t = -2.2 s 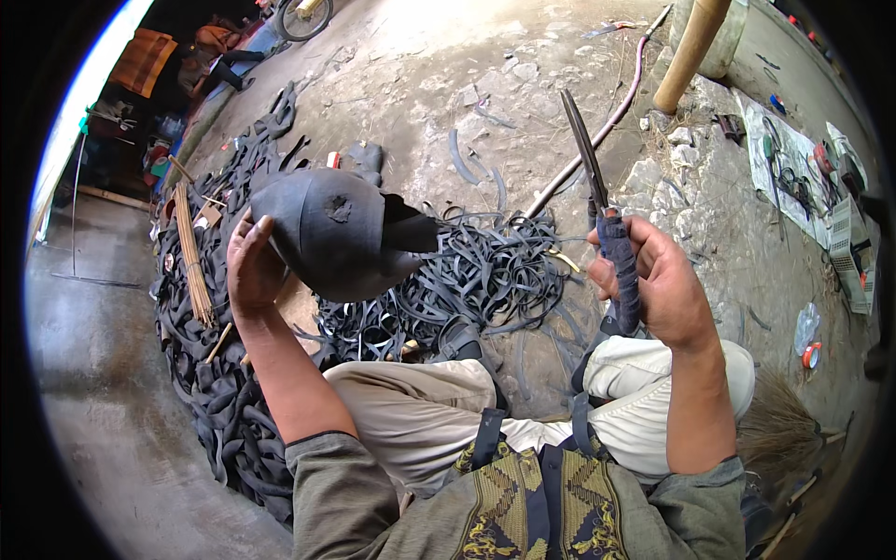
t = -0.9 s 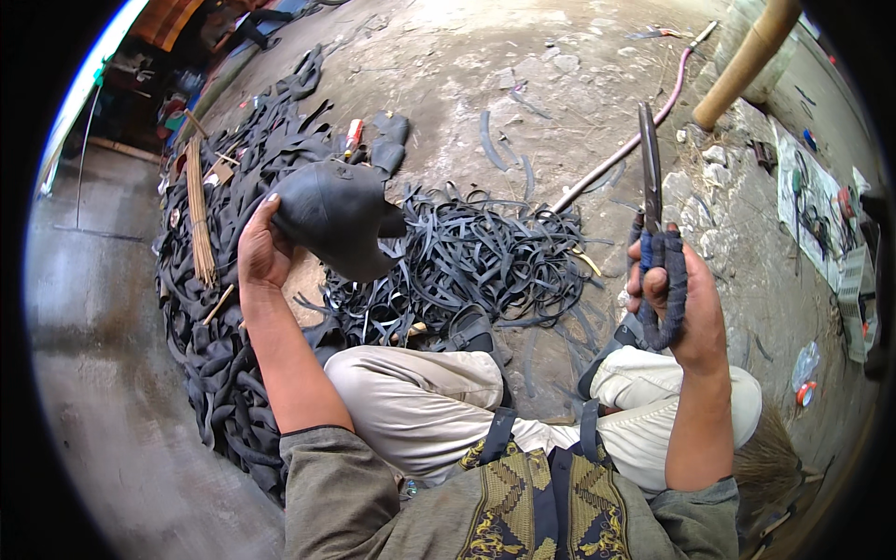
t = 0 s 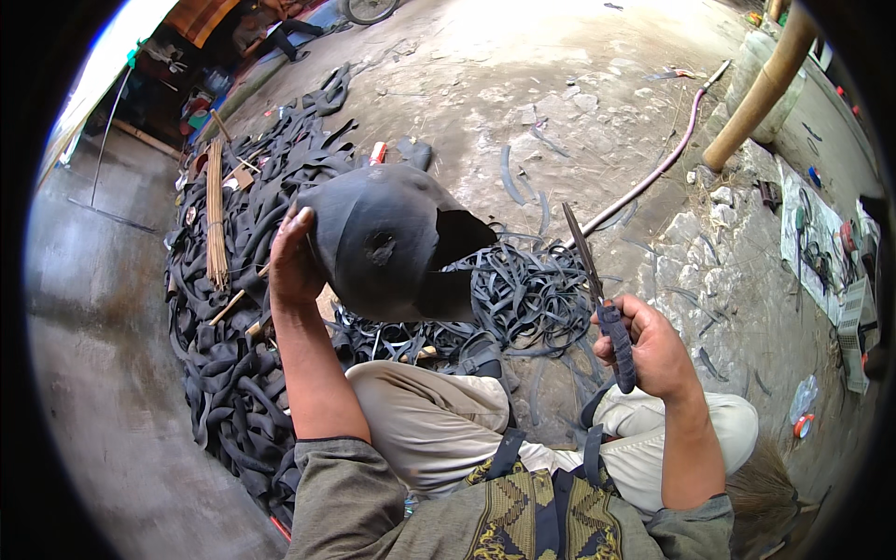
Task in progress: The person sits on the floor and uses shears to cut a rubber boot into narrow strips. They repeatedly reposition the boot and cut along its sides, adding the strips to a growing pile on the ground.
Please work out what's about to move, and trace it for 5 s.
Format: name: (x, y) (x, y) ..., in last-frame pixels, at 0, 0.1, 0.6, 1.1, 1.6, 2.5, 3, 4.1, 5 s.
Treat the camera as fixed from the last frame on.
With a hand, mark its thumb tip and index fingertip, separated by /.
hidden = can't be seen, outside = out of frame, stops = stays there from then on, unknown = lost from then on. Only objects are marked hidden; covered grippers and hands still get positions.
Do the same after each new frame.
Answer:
shears with cloth-wrapped handles: (602, 308) (607, 303) (621, 293) (605, 287) (678, 266) (758, 262) (705, 249) hidden (738, 305)
rounded black rubber piece with jagged edge: (385, 241) (375, 242) (352, 249) (453, 232) (373, 231) (318, 358) stops
left hand: (301, 216)/(318, 193) (291, 219)/(313, 196) (287, 217)/(304, 197) (392, 202)/(407, 174) (321, 213)/(329, 205) (314, 424)/(318, 427) (357, 234)/(357, 234) (404, 248)/(400, 242) (404, 246)/(400, 250)
right hand: (594, 339)/(593, 317) (599, 334)/(597, 315) (611, 322)/(608, 302) (598, 312)/(592, 306) (679, 283)/(653, 285) (764, 268)/(740, 264) (699, 256)/(702, 262) (735, 284)/(728, 295) (745, 301)/(734, 311)

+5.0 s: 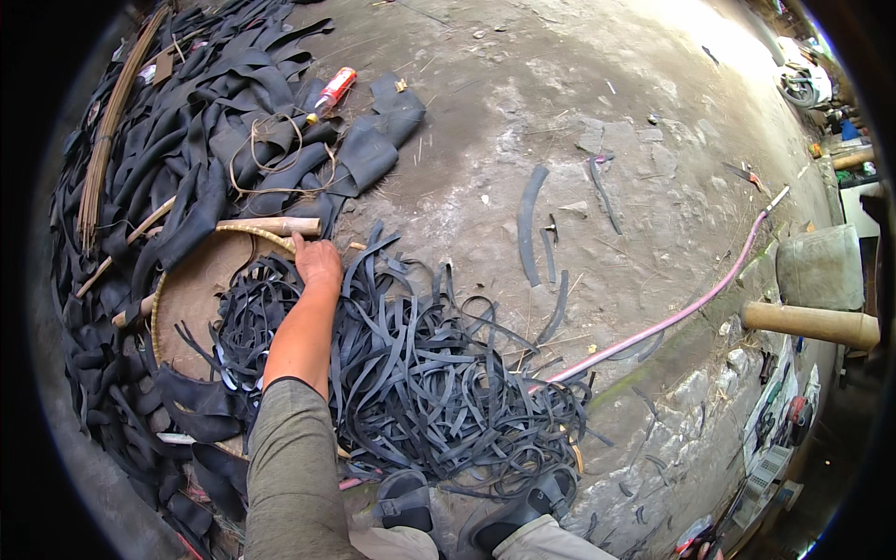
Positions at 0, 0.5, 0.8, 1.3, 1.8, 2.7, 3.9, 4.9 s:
shears with cloth-wrapped handles: (704, 540) (699, 549) (704, 542) (698, 544) (702, 535) (701, 550) hidden outside
long dark grey rubber sheet: (368, 150) (368, 150) (368, 150) (368, 150) (373, 155) (496, 334) (508, 347) (561, 378)
left hand: (328, 253)/(322, 253) (326, 250)/(324, 257) (322, 246)/(318, 254) (319, 241)/(318, 247) (333, 240)/(336, 238) (501, 420)/(469, 381) (549, 413)/(542, 407) (622, 432)/(605, 397)
right hand: (711, 541)/(698, 544) (700, 544)/(690, 547) (696, 547)/(687, 549) (697, 548)/(688, 544) (700, 540)/(688, 540) (687, 559)/(690, 552) unknown

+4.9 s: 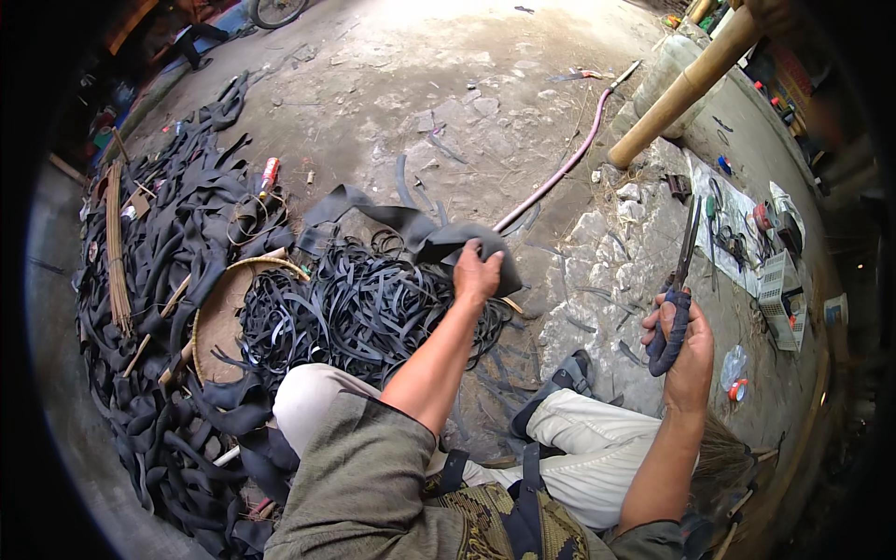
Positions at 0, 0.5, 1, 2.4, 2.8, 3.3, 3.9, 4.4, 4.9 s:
shears with cloth-wrapped handles: (678, 291) (725, 316) (743, 334) (610, 349) (552, 377) (550, 385) (548, 386) (549, 388) (558, 389)
long dark grey rubber sheet: (434, 238) (530, 328) (532, 338) (507, 282) (457, 314) (478, 319) (488, 325) (491, 326) (510, 326)
left hand: (501, 253)/(477, 241) (566, 392)/(567, 369) (503, 326)/(493, 335) (478, 257)/(487, 228) (434, 282)/(449, 244) (467, 309)/(477, 268) (472, 318)/(484, 273) (480, 323)/(492, 277) (498, 325)/(510, 286)
right hand: (664, 303)/(660, 300) (718, 325)/(702, 318) (731, 342)/(722, 332) (601, 383)/(594, 359) (555, 419)/(551, 387) (545, 434)/(542, 387) (533, 433)/(540, 387) (530, 431)/(540, 395) (537, 427)/(546, 396)

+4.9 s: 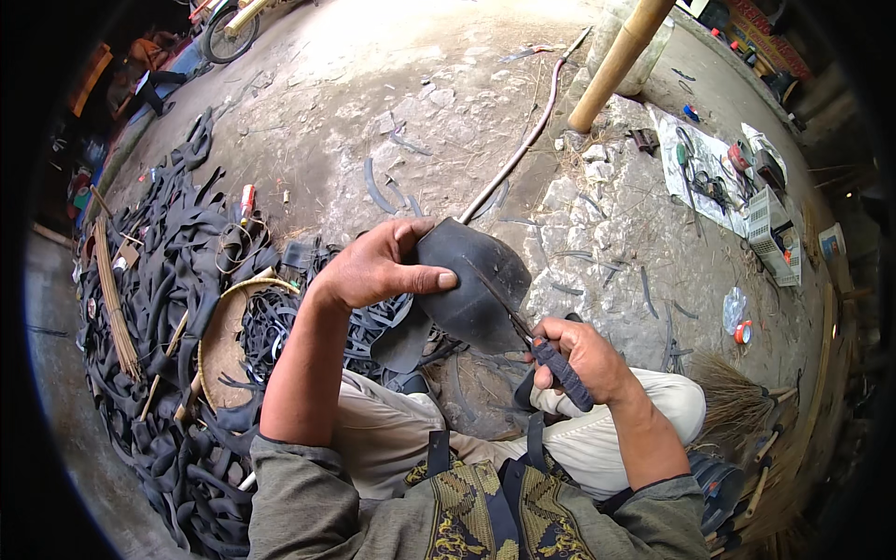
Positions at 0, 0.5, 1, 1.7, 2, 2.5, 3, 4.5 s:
shears with cloth-wrapped handles: (536, 344) (567, 353) (605, 356) (663, 296) (646, 265) (610, 238) (590, 241) (532, 269)
long dark grey rubber sheet: (472, 287) (522, 316) (580, 350) (598, 251) (566, 216) (523, 308) (525, 296) (470, 267)
left hand: (455, 284)/(467, 250) (514, 319)/(530, 268) (587, 352)/(602, 321) (590, 177)/(589, 162) (489, 106)/(525, 119) (488, 302)/(505, 237) (478, 313)/(484, 270) (431, 242)/(448, 244)
right hand: (521, 385)/(527, 354) (548, 398)/(550, 357) (583, 392)/(591, 351) (619, 340)/(641, 284) (606, 277)/(621, 262) (588, 248)/(578, 251) (566, 262)/(568, 264) (501, 302)/(514, 285)

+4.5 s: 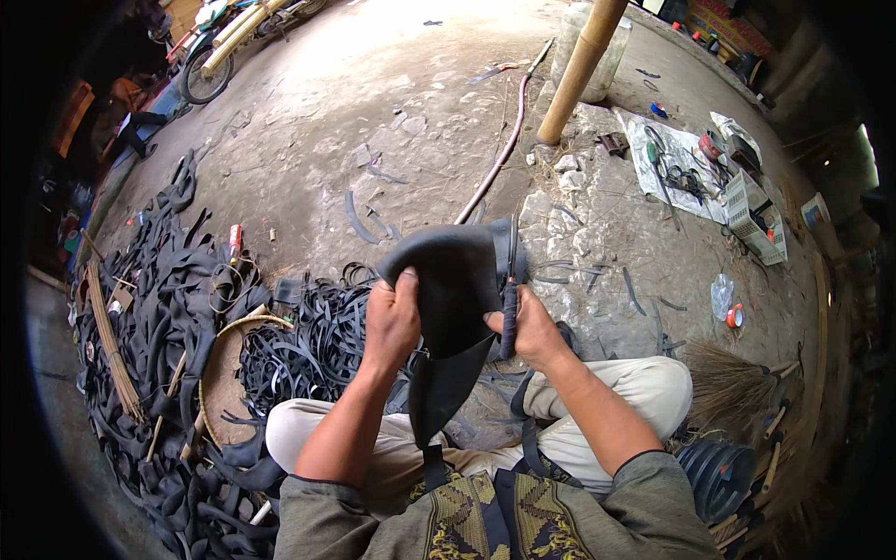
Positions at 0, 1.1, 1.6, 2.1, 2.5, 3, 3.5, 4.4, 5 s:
shears with cloth-wrapped handles: (511, 283) (528, 272) (540, 263) (548, 267) (524, 267) (502, 338) (473, 359) (473, 345) (480, 339)
long dark grey rubber sheet: (451, 287) (473, 312) (473, 296) (473, 297) (435, 263) (399, 244) (394, 246) (423, 265) (441, 277)
left hand: (411, 267)/(427, 267) (444, 285)/(450, 272) (448, 280)/(452, 269) (450, 282)/(451, 273) (412, 252)/(404, 239) (374, 237)/(377, 226) (373, 241)/(378, 231) (413, 267)/(414, 251) (430, 279)/(431, 255)
right hand: (484, 317)/(496, 299) (501, 306)/(505, 286) (509, 296)/(516, 275) (509, 299)/(514, 274) (490, 298)/(509, 282) (482, 390)/(491, 359) (463, 412)/(463, 379) (464, 377)/(462, 367) (474, 365)/(470, 364)

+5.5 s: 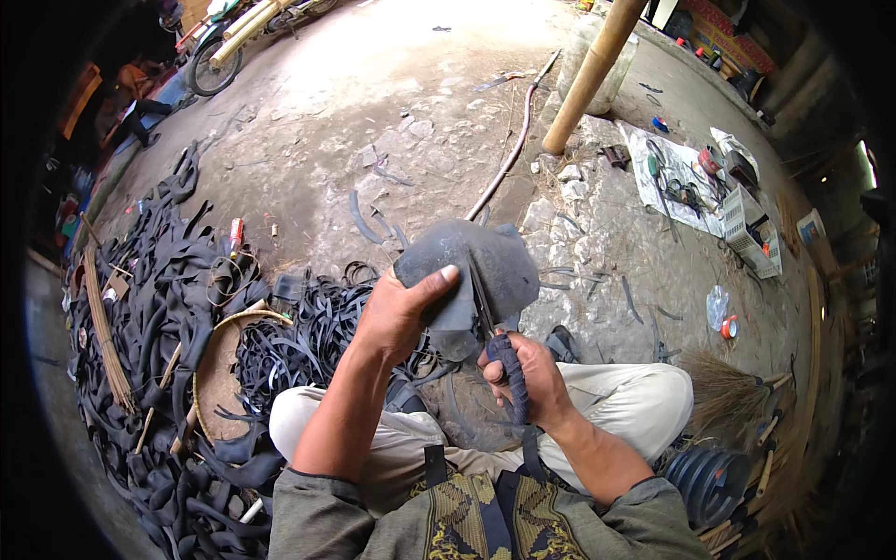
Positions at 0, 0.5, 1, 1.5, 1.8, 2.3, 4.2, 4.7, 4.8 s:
long dark grey rubber sheet: (465, 277) (477, 284) (476, 292) (474, 288) (482, 290) (474, 287) (473, 282) (469, 287) (464, 285)
left hand: (453, 275)/(454, 259) (473, 292)/(464, 266) (459, 278)/(464, 267) (483, 300)/(477, 277) (483, 311)/(483, 288) (474, 297)/(472, 279) (480, 313)/(477, 292) (470, 305)/(472, 291) (458, 285)/(462, 276)
right hand: (479, 365)/(484, 361) (491, 349)/(489, 351) (492, 353)/(486, 354) (486, 356)/(493, 359) (489, 346)/(497, 353) (485, 349)/(491, 350) (492, 335)/(491, 346) (491, 342)/(490, 350) (490, 349)/(484, 354)

